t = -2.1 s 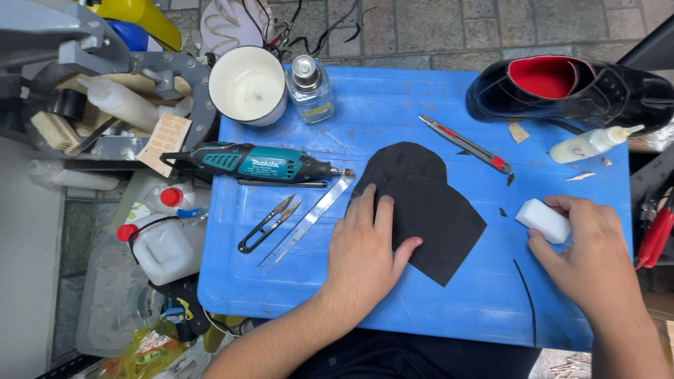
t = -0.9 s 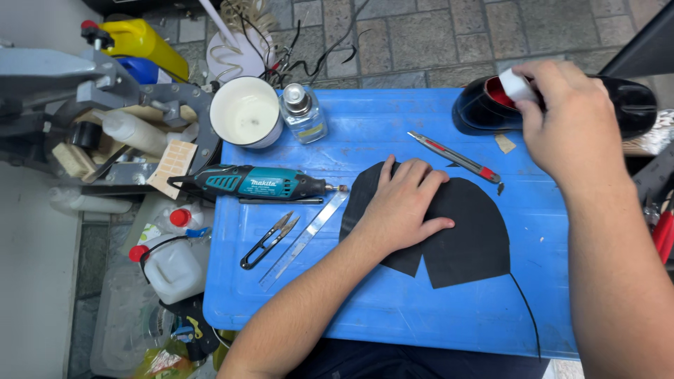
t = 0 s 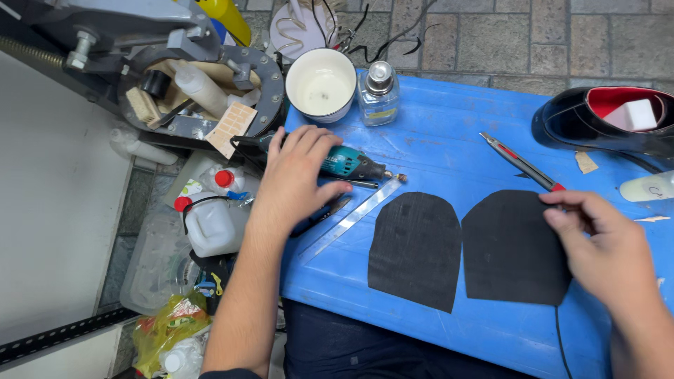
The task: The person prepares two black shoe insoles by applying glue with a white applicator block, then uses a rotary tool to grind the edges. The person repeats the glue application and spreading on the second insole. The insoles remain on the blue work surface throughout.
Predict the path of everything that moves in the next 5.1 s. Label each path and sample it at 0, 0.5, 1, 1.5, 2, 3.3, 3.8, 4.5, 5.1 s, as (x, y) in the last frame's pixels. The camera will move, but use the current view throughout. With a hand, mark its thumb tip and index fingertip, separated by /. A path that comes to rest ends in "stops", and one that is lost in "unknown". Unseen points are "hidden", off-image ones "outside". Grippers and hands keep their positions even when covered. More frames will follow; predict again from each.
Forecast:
black insole: (515, 248) (503, 229) (517, 226) (517, 226) (517, 226) (517, 226) (517, 226) (464, 191) (430, 196)
black insole: (415, 251) (415, 251) (415, 251) (415, 251) (415, 251) (433, 255) (360, 193) stops
teal and black Makita rotary tool: (326, 160) (339, 157) (392, 203) (473, 233) (526, 226) (575, 229) (578, 229) (583, 245) (576, 266)
left hand: (350, 193)/(338, 144) (355, 187)/(340, 143) (413, 218)/(370, 204) (465, 250)/(461, 205) (496, 298)/(483, 240) (452, 251)/(442, 200) (463, 209)/(430, 185) (441, 150)/(461, 133) (435, 162)/(439, 141)
right hand: (547, 218)/(549, 200) (537, 201)/(540, 180) (424, 252)/(410, 218) (503, 219)/(467, 201) (566, 212)/(516, 192) (586, 213)/(550, 202) (586, 212)/(558, 187) (584, 234)/(568, 184) (535, 279)/(532, 220)

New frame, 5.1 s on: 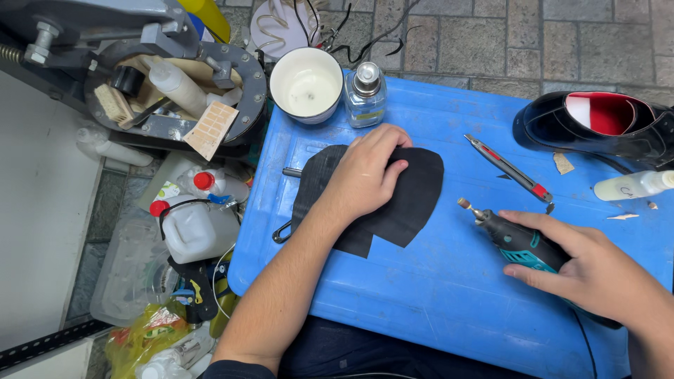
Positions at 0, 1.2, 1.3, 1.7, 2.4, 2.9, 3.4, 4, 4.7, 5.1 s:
black insole: (399, 197) (400, 205) (401, 205) (402, 204) (403, 203) (404, 201) (406, 199) (413, 196) stops
teal and black Makita rotary tool: (542, 260) (516, 246) (515, 252) (517, 260) (517, 249) (519, 253) (516, 266) (517, 270) (518, 272) (516, 276)
left hand: (407, 163)/(410, 142) (438, 142)/(415, 161) (439, 142)/(416, 161) (438, 141)/(414, 161) (434, 136)/(412, 157) (432, 134)/(410, 158) (430, 133)/(409, 159) (427, 129)/(413, 151) (424, 124)/(411, 150) (422, 123)/(405, 156)
right hand: (506, 273)/(502, 217) (485, 259)/(472, 206) (484, 265)/(469, 212) (488, 270)/(472, 218) (490, 263)/(476, 212) (495, 270)/(477, 222) (495, 283)/(468, 231) (499, 281)/(473, 229) (497, 286)/(473, 233) (502, 294)/(469, 243)

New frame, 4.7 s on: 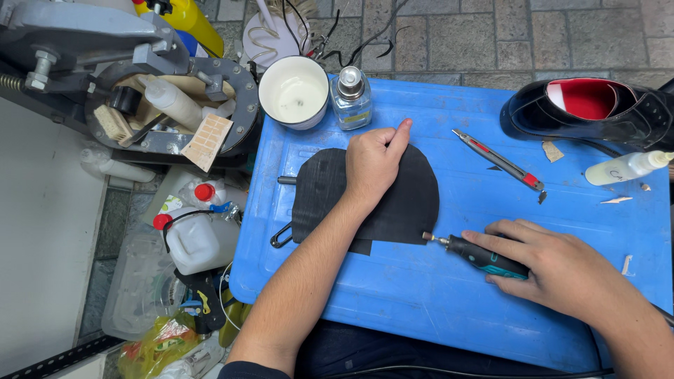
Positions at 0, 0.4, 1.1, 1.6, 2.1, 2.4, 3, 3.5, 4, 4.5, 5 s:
black insole: (398, 194) (399, 192) (398, 209) (397, 209) (398, 209) (396, 210) (396, 211) (396, 211) (397, 211) stops
teal and black Makita rotary tool: (511, 265) (509, 270) (509, 233) (509, 230) (509, 228) (510, 229) (514, 225) (513, 237) (512, 245) (508, 259) (515, 247)
left hand: (410, 123)/(399, 149) (409, 121)/(394, 155) (435, 169)/(425, 165) (443, 171)/(426, 167) (443, 171)/(428, 171) (444, 170)/(427, 172) (444, 170)/(430, 173) (444, 170)/(430, 172) (443, 166)/(425, 172) (438, 154)/(420, 164) (437, 153)/(422, 164)
right hand: (491, 281)/(465, 229) (496, 289)/(462, 239) (484, 249)/(465, 193) (488, 246)/(467, 193) (487, 243)/(466, 193) (490, 246)/(465, 196) (494, 241)/(471, 194) (493, 254)/(468, 206) (491, 260)/(466, 210) (492, 275)/(464, 226) (501, 265)/(477, 217)

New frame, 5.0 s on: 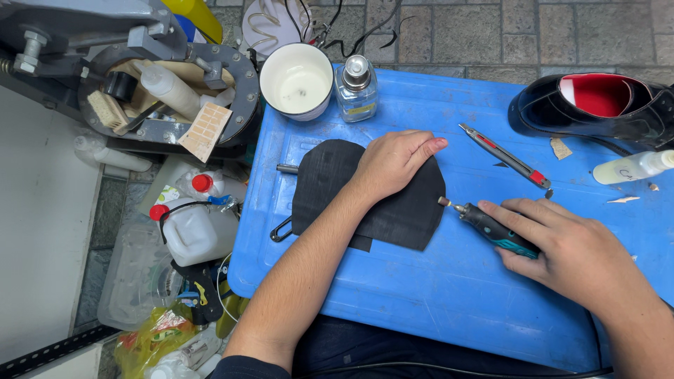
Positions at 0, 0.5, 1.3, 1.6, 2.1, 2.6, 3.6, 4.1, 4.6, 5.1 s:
teal and black Makita rotary tool: (521, 241) (516, 264) (517, 229) (516, 228) (513, 245) (513, 245) (509, 259) (511, 259) (511, 270) (511, 256)
left hand: (443, 144)/(427, 155) (440, 139)/(429, 149) (449, 146)/(430, 156) (449, 148)/(429, 157) (450, 149)/(429, 159) (447, 146)/(430, 156) (442, 140)/(432, 148) (441, 136)/(430, 146) stops
right hand: (506, 259)/(482, 209) (502, 281)/(474, 230) (505, 245)/(483, 194) (501, 244)/(479, 194) (498, 258)/(470, 209) (497, 261)/(471, 211) (496, 273)/(468, 224) (497, 276)/(468, 227) (498, 286)/(464, 235) (499, 276)/(467, 225)

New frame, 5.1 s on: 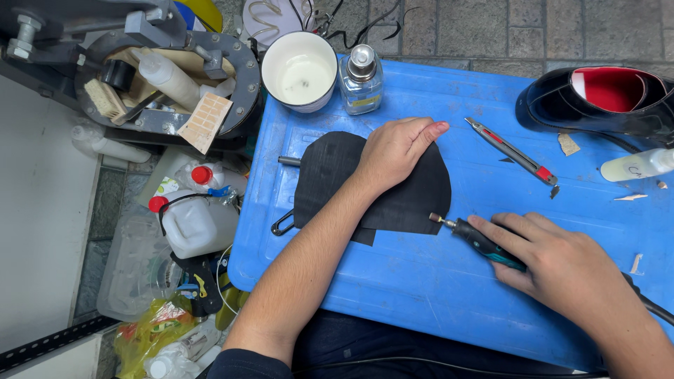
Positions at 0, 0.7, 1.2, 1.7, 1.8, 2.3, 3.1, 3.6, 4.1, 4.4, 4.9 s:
teal and black Makita rotary tool: (514, 255) (514, 268) (520, 249) (517, 221) (515, 220) (511, 238) (509, 248) (506, 253) (507, 262) (507, 270) (513, 244)
left hand: (444, 130)/(431, 141) (443, 127)/(433, 139) (445, 128)/(432, 132) (453, 147)/(434, 150) (453, 146)/(434, 150) (453, 144)/(433, 150) (449, 137)/(431, 146) (444, 134)/(432, 142) (443, 131)/(427, 144) (443, 129)/(426, 139) (448, 133)/(431, 137)
right hand: (501, 274)/(470, 223) (500, 280)/(466, 228) (503, 265)/(479, 217) (492, 235)/(481, 186) (491, 236)/(479, 187) (492, 251)/(467, 202) (493, 262)/(468, 214) (495, 270)/(465, 224) (496, 274)/(462, 230) (495, 285)/(459, 238) (496, 262)/(473, 214)

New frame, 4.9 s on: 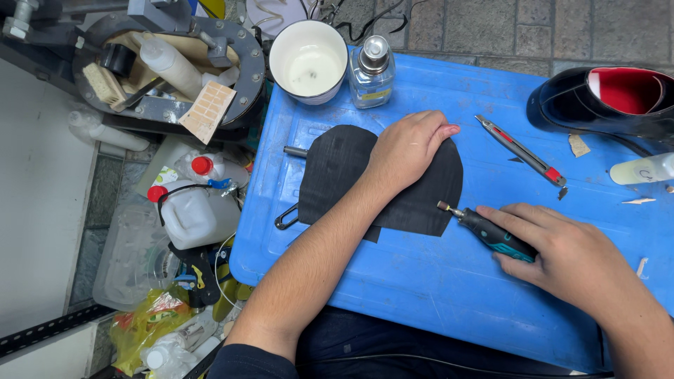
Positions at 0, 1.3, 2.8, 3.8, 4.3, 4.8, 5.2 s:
black insole: (419, 184) (428, 200) (429, 210) stops
teal and black Makita rotary tool: (520, 244) (567, 241) (555, 242) (561, 239) (563, 238) (556, 247) (564, 239)
left hand: (457, 129)/(439, 133) (471, 185)/(480, 166) (477, 173)/(471, 174) stops
right hand: (502, 263)/(480, 213) (554, 235)/(552, 182) (528, 252)/(517, 203) (535, 249)/(527, 203) (535, 248)/(528, 202) (528, 257)/(519, 210) (533, 251)/(527, 204)

